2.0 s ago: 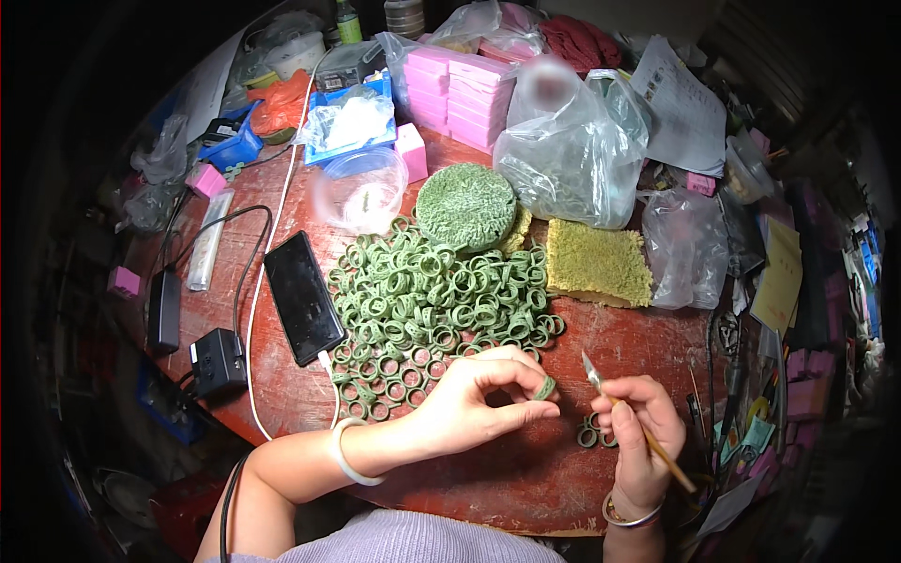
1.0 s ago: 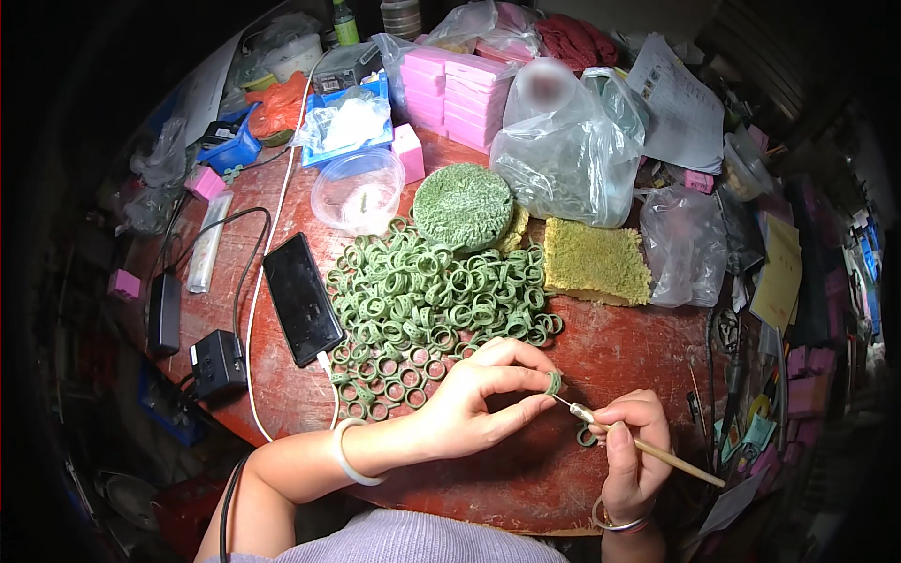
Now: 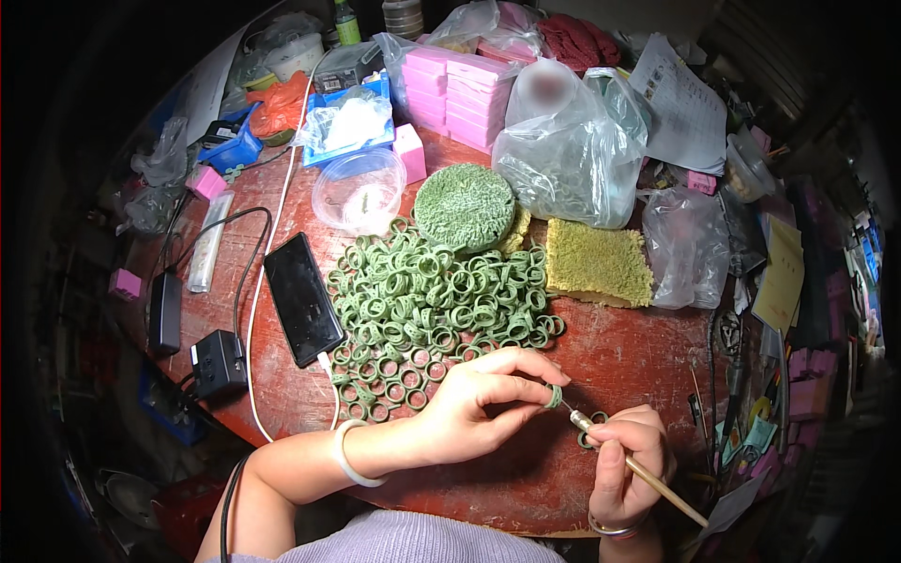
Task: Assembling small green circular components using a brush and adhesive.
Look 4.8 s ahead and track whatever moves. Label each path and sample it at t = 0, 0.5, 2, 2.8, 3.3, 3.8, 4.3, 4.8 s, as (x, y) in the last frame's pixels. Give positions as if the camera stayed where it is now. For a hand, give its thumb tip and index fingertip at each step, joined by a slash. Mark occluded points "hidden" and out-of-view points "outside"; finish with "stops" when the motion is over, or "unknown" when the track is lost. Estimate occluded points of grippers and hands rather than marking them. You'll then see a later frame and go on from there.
wooden-handled craft knife: (633, 464) (640, 461) (591, 422) (636, 441) (637, 454) (639, 451) (636, 457) (629, 461)
small green ring: (553, 397) (554, 396) (551, 391) (540, 380) stops
small green ring: hidden hidden (570, 421) (557, 385) stops
right hand: (604, 439)/(601, 429) (613, 445)/(605, 430) (566, 425)/(583, 409) (626, 447)/(611, 422) (603, 430)/(598, 419) (597, 427)/(592, 418) (599, 429)/(593, 420) (590, 432)/(588, 422)

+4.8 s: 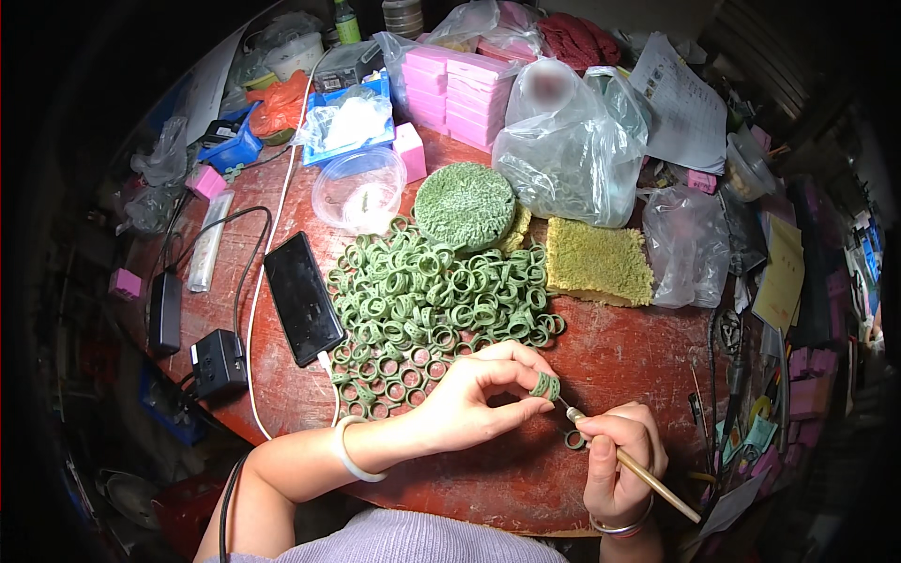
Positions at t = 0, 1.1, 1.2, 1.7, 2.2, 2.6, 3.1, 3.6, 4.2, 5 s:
wooden-handled craft knife: (629, 460) (645, 446) (637, 453) (645, 445) (649, 452) (669, 450) (647, 448) (652, 455) (628, 460) (638, 455)
small green ring: (542, 384) (541, 385) (540, 385) (543, 389) (542, 391) (548, 408) (544, 402) (540, 397) (532, 383) (535, 390)
small green ring: (553, 387) (554, 391) (551, 391) (554, 393) (554, 395) (559, 412) (553, 406) (548, 400) (542, 389) (546, 393)
small green ring: (574, 439) (574, 439) (574, 439) (574, 439) (574, 439) (574, 439) (559, 457) (558, 404) (551, 392) (557, 395)
left hand: (541, 410)/(550, 396) (542, 411)/(549, 400) (542, 412)/(552, 401) (545, 416)/(555, 402) (542, 414)/(552, 404) (551, 439)/(554, 426) (531, 477)/(545, 463) (549, 424)/(549, 413) (546, 414)/(554, 398) (547, 420)/(559, 404)
right hand: (590, 431)/(588, 421) (609, 426)/(598, 422) (606, 424)/(595, 420) (613, 425)/(600, 418) (624, 426)/(613, 416) (645, 426)/(632, 406) (615, 420)/(610, 406) (632, 436)/(618, 410) (601, 435)/(589, 421) (612, 434)/(595, 422)

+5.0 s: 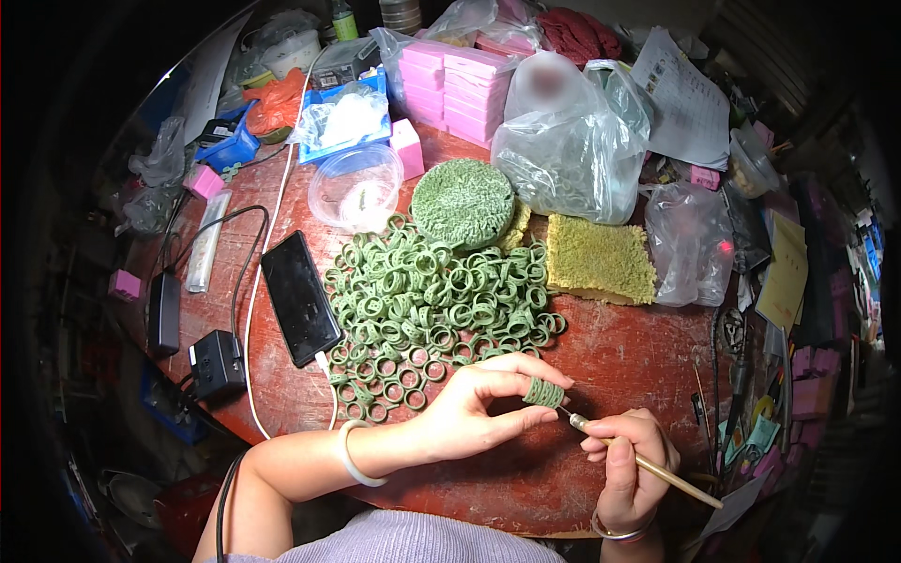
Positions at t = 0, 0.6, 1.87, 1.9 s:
wooden-handled craft knife: (639, 459) (649, 461) (572, 420) (572, 420)
right hand: (613, 437)/(596, 425) (624, 435)/(610, 423) (572, 429)/(569, 405) (573, 428)/(570, 405)

